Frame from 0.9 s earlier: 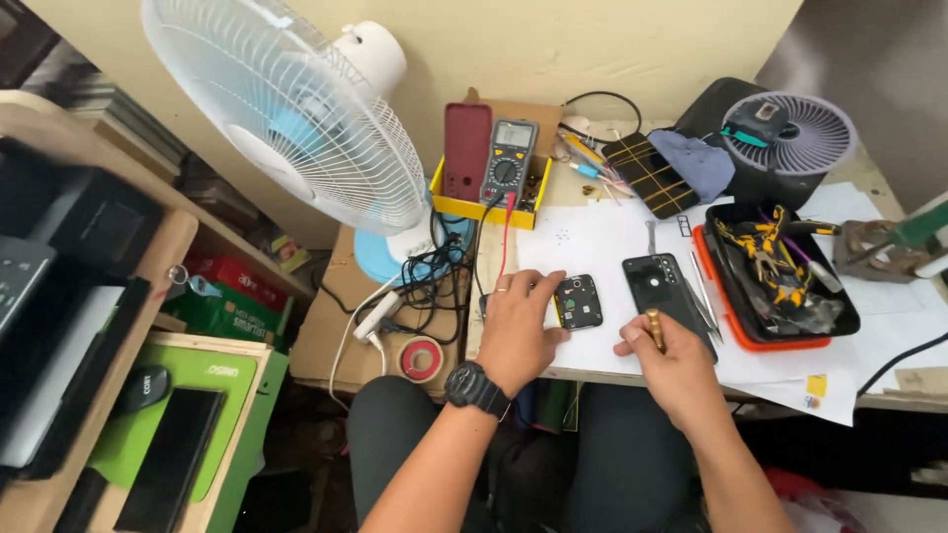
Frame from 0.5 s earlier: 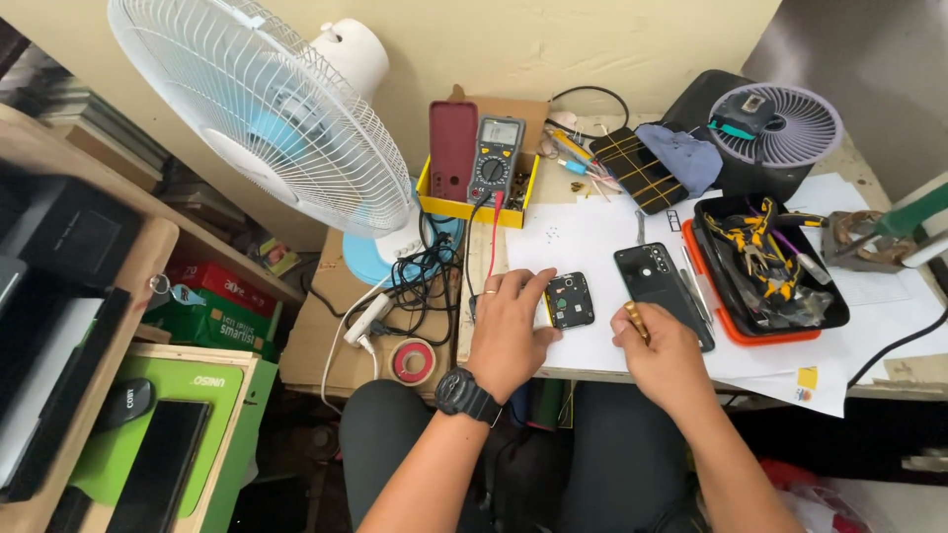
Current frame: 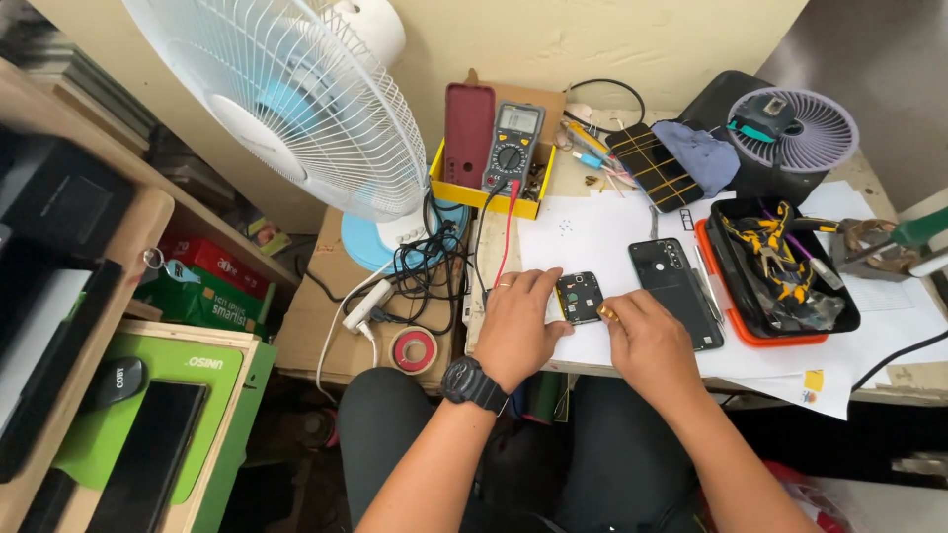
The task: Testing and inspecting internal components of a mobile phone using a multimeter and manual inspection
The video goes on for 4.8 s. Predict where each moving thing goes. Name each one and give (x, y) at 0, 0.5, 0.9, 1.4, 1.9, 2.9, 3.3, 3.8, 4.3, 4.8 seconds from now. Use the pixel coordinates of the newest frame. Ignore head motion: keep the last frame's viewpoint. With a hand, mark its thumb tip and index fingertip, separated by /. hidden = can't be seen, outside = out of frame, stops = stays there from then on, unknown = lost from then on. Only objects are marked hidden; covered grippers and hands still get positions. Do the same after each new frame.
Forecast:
gold precision screwdriver: (607, 314) (604, 317) (602, 323) (612, 315) (608, 308) (599, 310) (600, 310) (598, 302) (621, 281) (627, 277)
right hand: (612, 319)/(603, 313) (618, 320)/(603, 313) (618, 325)/(604, 315) (617, 319)/(603, 310) (613, 318)/(606, 312) (611, 315)/(617, 312) (612, 318)/(616, 312) (608, 313)/(615, 310) (619, 296)/(621, 293) (648, 290)/(648, 278)

